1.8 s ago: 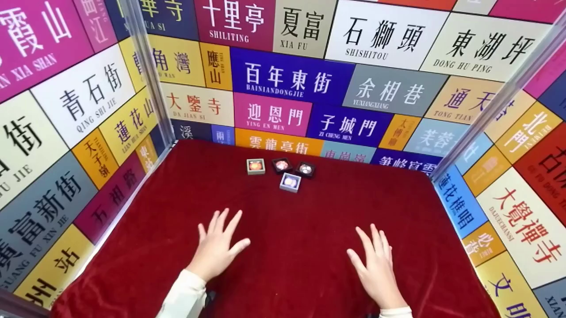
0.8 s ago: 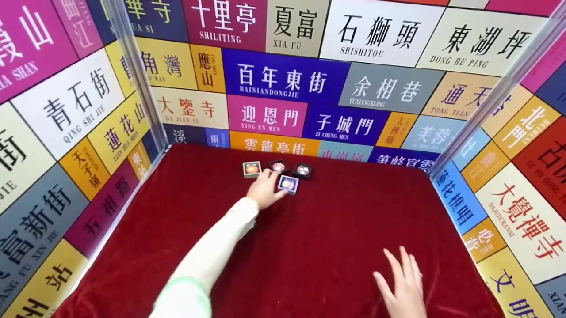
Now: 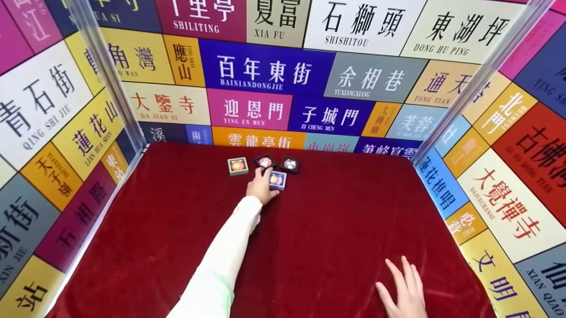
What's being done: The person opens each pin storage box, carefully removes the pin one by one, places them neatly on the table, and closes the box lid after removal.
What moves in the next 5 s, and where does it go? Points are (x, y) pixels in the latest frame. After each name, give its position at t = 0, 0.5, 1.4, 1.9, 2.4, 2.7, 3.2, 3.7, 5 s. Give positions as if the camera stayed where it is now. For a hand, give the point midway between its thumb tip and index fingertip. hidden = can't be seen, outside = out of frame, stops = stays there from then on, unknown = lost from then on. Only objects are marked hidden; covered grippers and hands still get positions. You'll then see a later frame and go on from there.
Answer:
light gray pin box: (277, 180) (280, 182) (279, 181) (280, 195) (277, 218) (277, 219) (290, 229) (292, 234) (289, 240)
purple and yellow round pin: (277, 179) (280, 181) (279, 180) (279, 194) (276, 216) (277, 218) (290, 228) (292, 233) (288, 239)
left hand: (281, 176) (285, 178) (281, 181) (284, 194) (282, 216) (282, 217) (295, 225) (299, 232) (305, 239)
right hand: (387, 268) (387, 271) (374, 266) (364, 261) (356, 256) (344, 245) (313, 228) (303, 222) (295, 225)

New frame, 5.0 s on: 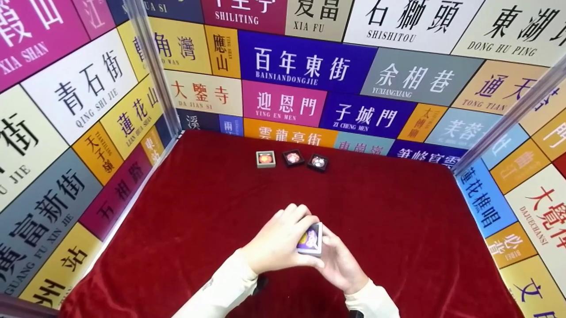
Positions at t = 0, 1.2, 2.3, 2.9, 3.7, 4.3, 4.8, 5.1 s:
purple and yellow round pin: (310, 238) (314, 242) (313, 241) (317, 237) (310, 233) (309, 235) (321, 226) (342, 217)
left hand: (326, 240) (332, 242) (324, 229) (310, 224) (302, 219) (302, 220) stops
right hand: (317, 225) (324, 231) (325, 231) (332, 228) (321, 222) (311, 227) (321, 218) (343, 209)

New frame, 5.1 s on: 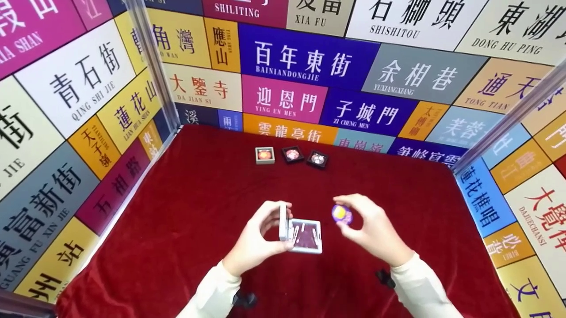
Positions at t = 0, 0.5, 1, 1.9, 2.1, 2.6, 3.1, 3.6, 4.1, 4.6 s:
light gray pin box: (302, 234) (295, 232) (294, 231) (290, 228) (290, 225) (274, 207) (260, 206) stops
purple and yellow round pin: (341, 215) (363, 212) (377, 219) (377, 225) stops
left hand: (297, 219) (290, 218) (289, 218) (286, 215) (284, 213) (269, 198) (257, 197) (258, 199) (250, 203) (250, 214)
right hand: (342, 207) (365, 206) (379, 212) (381, 219) stops

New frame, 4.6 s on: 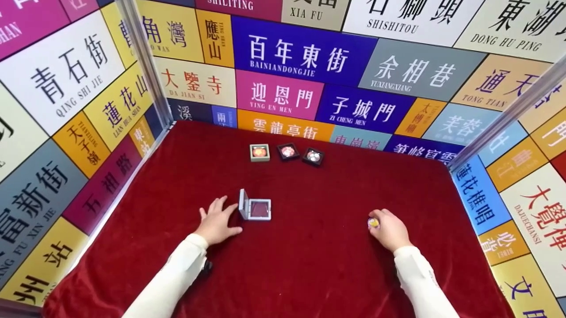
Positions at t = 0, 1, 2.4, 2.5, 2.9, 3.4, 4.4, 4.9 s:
black pin box: (313, 156) (313, 156) (317, 167) (319, 169) (322, 178) (324, 183) (321, 212) (312, 225)
white patterned round pin: (313, 155) (313, 155) (318, 165) (321, 168) (322, 177) (324, 182) (320, 211) (312, 225)
left hand: (245, 213) (244, 214) (244, 214) (244, 213) (245, 214) (245, 214) (263, 202) (299, 217)
right hand: (376, 218) (348, 163) (327, 168) (327, 168) (333, 182) (334, 185) (330, 212) (321, 223)

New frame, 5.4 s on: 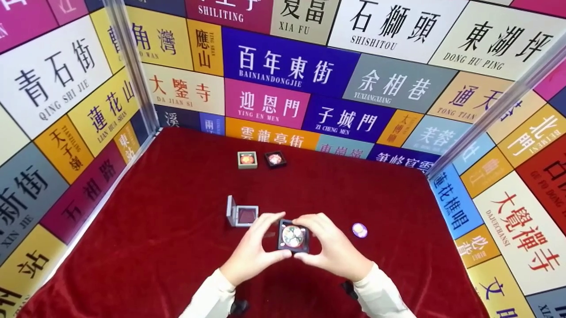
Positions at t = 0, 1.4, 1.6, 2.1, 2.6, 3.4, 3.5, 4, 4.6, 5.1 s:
black pin box: (294, 237) (289, 247) (290, 248) (293, 256) (293, 253) (293, 245) (293, 245) (291, 243) (281, 242) (272, 242)
white patterned round pin: (294, 236) (289, 246) (289, 248) (291, 256) (291, 254) (299, 247) (298, 247) (294, 244) (283, 243) (290, 233)
left hand: (294, 228) (306, 242) (308, 244) (312, 254) (313, 252) (303, 240) (302, 239) (290, 232) (282, 232) (272, 230)
right hand: (300, 234) (304, 230) (302, 232) (301, 238) (303, 237) (307, 233) (307, 232) (307, 229) (286, 237) (293, 225)

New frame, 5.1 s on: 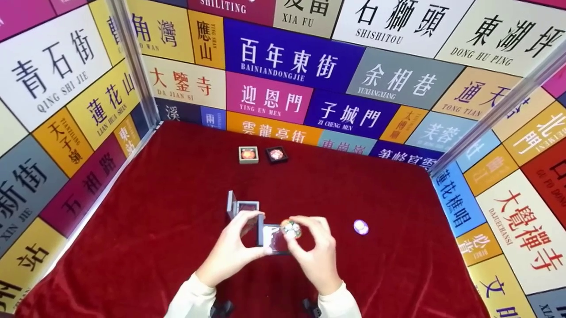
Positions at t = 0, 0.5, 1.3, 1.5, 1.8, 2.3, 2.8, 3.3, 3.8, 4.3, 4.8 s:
black pin box: (273, 238) (252, 241) stops
white patterned round pin: (291, 230) (307, 222) (341, 234) (351, 243) (356, 249) stops
left hand: (273, 226) (252, 230) (248, 232) (246, 234) stops
right hand: (294, 222) (310, 213) (341, 226) (350, 236) (356, 242) (357, 246) (358, 246) (347, 226) (302, 178) (280, 161) (275, 163)

